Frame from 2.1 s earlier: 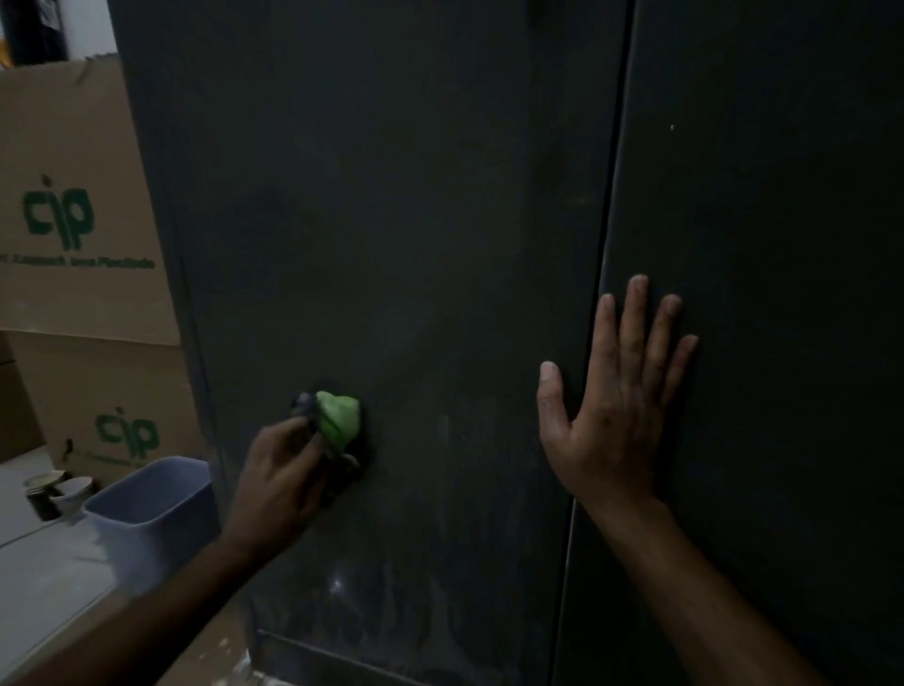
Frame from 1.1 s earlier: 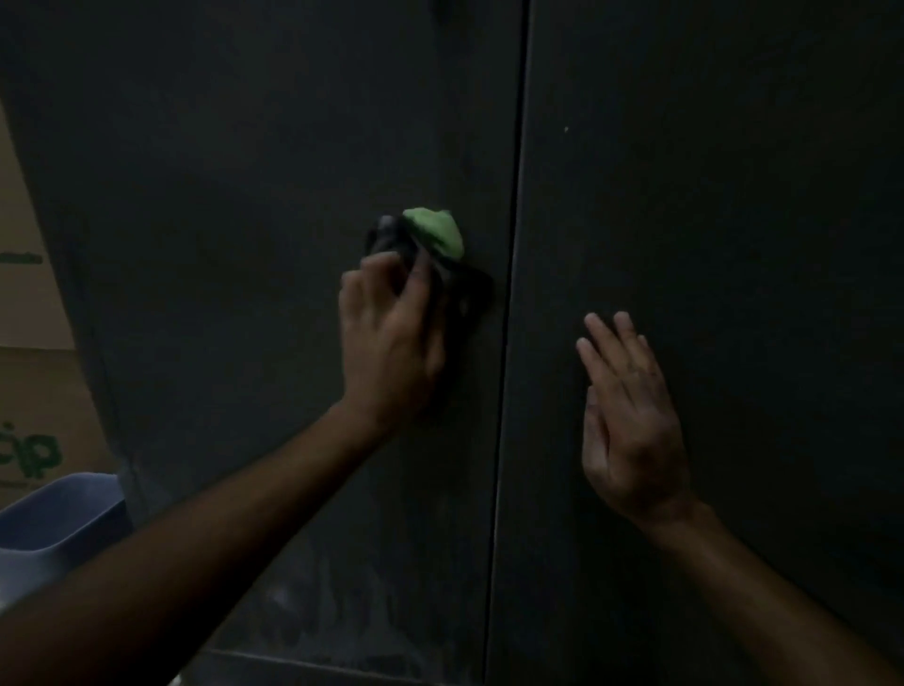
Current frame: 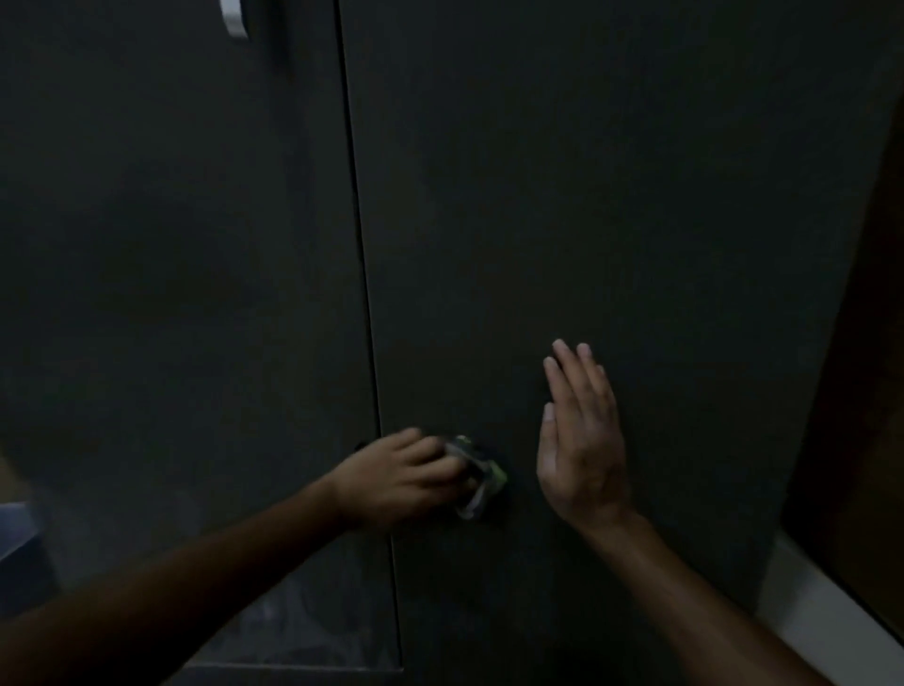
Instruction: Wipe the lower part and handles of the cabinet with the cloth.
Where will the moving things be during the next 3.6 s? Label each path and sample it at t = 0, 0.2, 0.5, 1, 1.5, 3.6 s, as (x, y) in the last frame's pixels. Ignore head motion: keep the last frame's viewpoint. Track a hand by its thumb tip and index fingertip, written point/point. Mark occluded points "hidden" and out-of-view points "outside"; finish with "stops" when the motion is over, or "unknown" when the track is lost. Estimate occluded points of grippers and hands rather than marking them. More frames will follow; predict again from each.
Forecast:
green and grey cloth: (473, 477) (347, 329) (372, 528) (324, 535) (206, 483) hidden
left hand: (445, 483)/(477, 462) (369, 373)/(356, 346) (341, 540)/(374, 522) (324, 564)/(316, 531) (235, 501)/(179, 503) unknown
right hand: (553, 408)/(554, 356) (522, 454)/(512, 399) (518, 452)/(508, 398) (487, 458)/(505, 399) (467, 474)/(491, 410) (349, 494)/(331, 474)

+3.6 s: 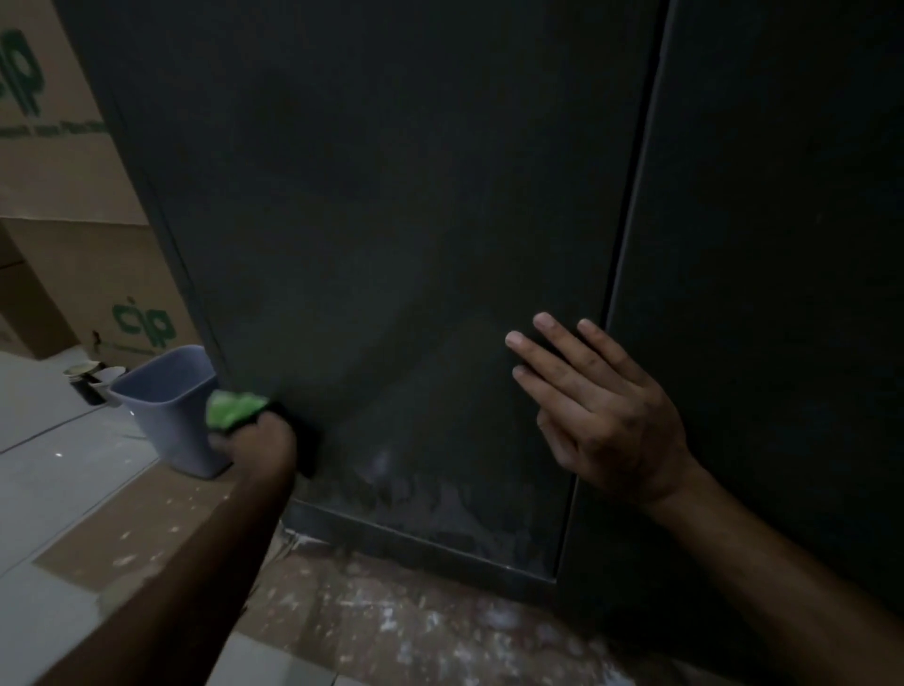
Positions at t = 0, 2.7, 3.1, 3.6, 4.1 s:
green and grey cloth: hidden (342, 453) (384, 458) (464, 489) (456, 504)

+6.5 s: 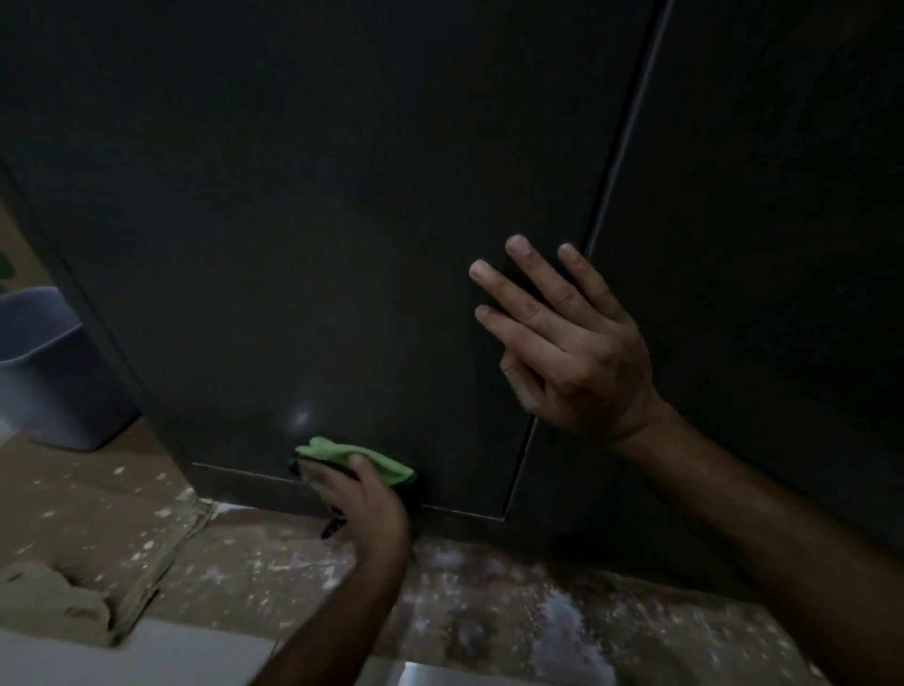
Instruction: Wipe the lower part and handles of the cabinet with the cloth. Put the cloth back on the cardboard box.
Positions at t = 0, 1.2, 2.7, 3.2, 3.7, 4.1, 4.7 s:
green and grey cloth: (355, 468) (584, 423) outside outside outside hidden hidden
left hand: (338, 454)/(294, 457) (597, 491)/(638, 422) (639, 241)/outside (723, 250)/outside (812, 167)/outside outside unknown
right hand: (511, 325)/(487, 296) (656, 390)/(644, 357) outside outside outside unknown

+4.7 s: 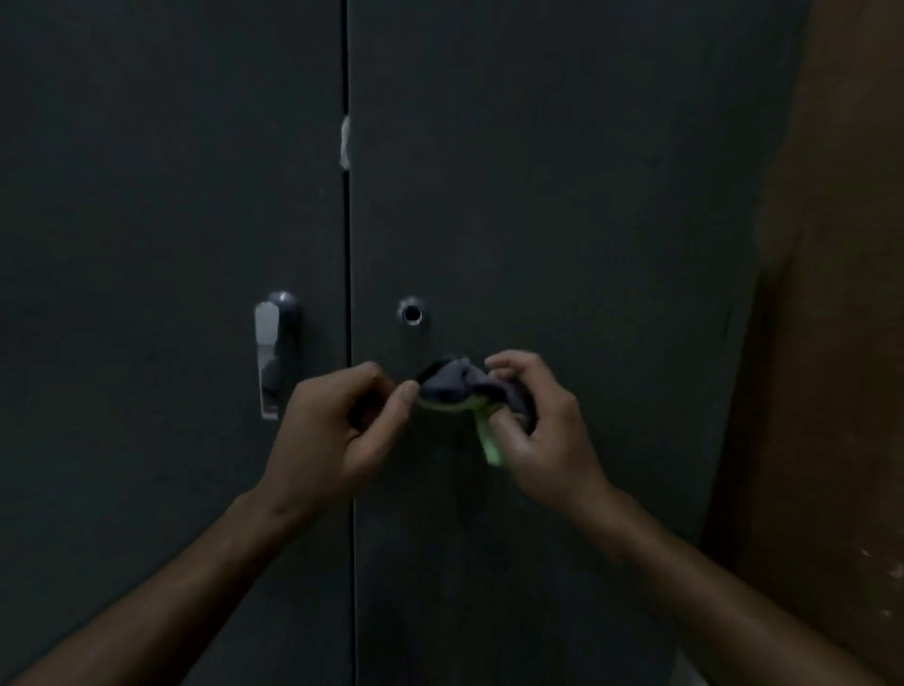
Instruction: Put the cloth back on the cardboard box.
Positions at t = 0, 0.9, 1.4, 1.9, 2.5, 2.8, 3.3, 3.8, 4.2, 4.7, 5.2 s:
green and grey cloth: (472, 395) outside outside outside outside outside outside outside outside outside outside
left hand: (418, 387)/(396, 419) outside outside outside outside unknown
right hand: (493, 408)/(484, 370) outside outside outside outside outside outside outside outside outside outside

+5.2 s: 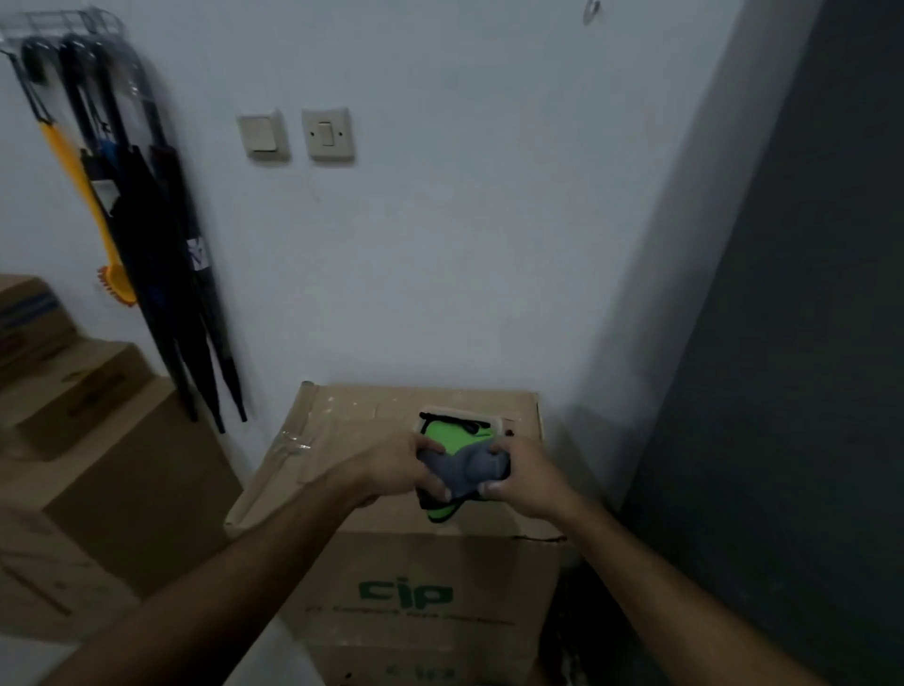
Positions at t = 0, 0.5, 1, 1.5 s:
green and grey cloth: (460, 475) (461, 417) (449, 433) (450, 427)
left hand: (450, 498)/(446, 458) (438, 410)/(440, 393) (433, 443)/(436, 421) (443, 430)/(439, 393)
right hand: (478, 488)/(480, 463) (484, 419)/(475, 402) (453, 450)/(465, 431) (453, 431)/(471, 412)

